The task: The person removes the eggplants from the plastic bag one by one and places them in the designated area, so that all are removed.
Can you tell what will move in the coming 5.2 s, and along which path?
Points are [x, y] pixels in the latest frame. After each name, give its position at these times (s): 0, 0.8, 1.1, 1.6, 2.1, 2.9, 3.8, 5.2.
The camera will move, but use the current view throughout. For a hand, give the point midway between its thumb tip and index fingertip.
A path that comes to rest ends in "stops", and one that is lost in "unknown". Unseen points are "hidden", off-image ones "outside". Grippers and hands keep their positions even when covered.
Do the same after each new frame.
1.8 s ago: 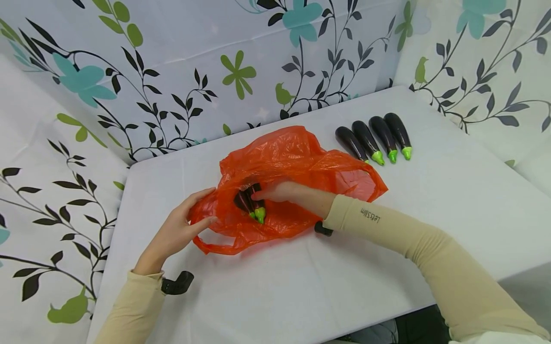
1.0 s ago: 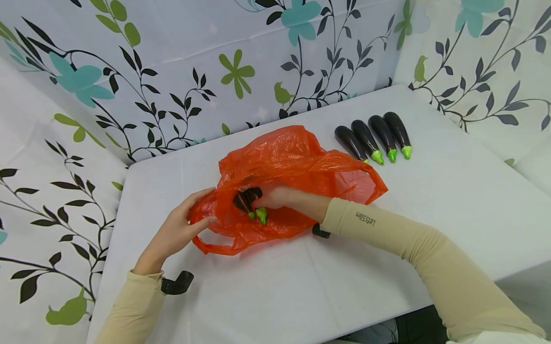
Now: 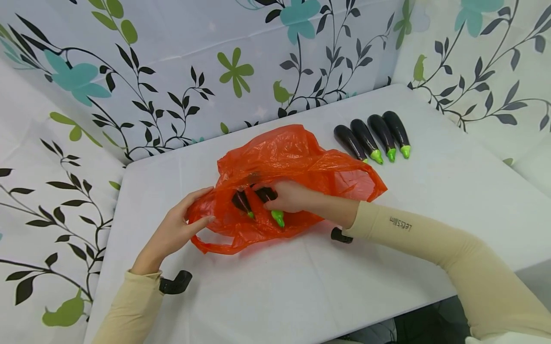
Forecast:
dark purple eggplant with green stem: [268, 199] [290, 212] [297, 206] [327, 158] [360, 133] [385, 143] [413, 136] [412, 128]
right hand: [256, 200] [283, 217] [292, 212] [325, 162] [357, 134] [382, 144] [405, 130] [404, 123]

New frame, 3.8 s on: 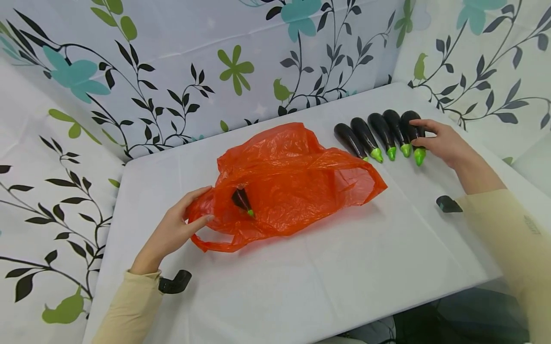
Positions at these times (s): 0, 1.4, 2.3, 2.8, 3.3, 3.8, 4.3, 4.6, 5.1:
right hand: [405, 129] [405, 122] [407, 108] [392, 105] [360, 125] [326, 165] [302, 189] [290, 202] [276, 203]

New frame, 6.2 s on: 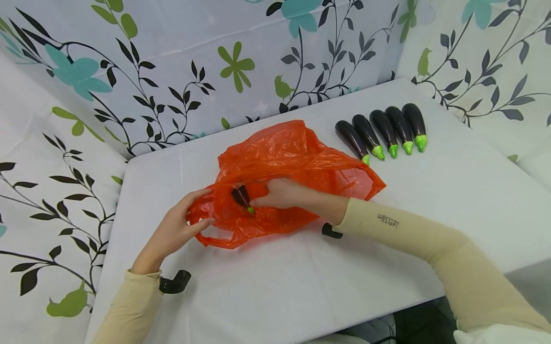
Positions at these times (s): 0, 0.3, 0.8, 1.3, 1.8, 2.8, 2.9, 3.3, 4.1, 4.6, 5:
dark purple eggplant with green stem: [241, 195] [241, 195] [241, 195] [242, 196] [244, 197] [261, 197] [264, 198] [282, 208] [390, 121] [402, 145] [403, 164]
right hand: [244, 191] [237, 191] [230, 194] [226, 195] [224, 196] [248, 201] [252, 204] [275, 216] [387, 129] [393, 150] [391, 168]

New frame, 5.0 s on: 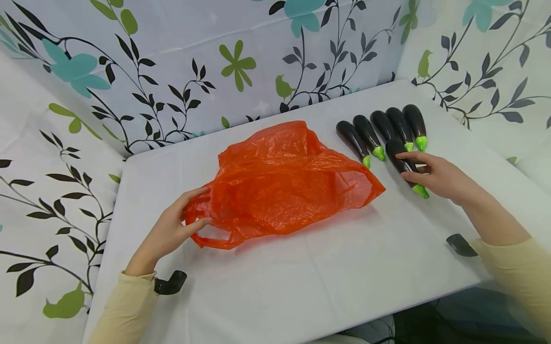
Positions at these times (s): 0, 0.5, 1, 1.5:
dark purple eggplant with green stem: [405, 165] [408, 173] stops

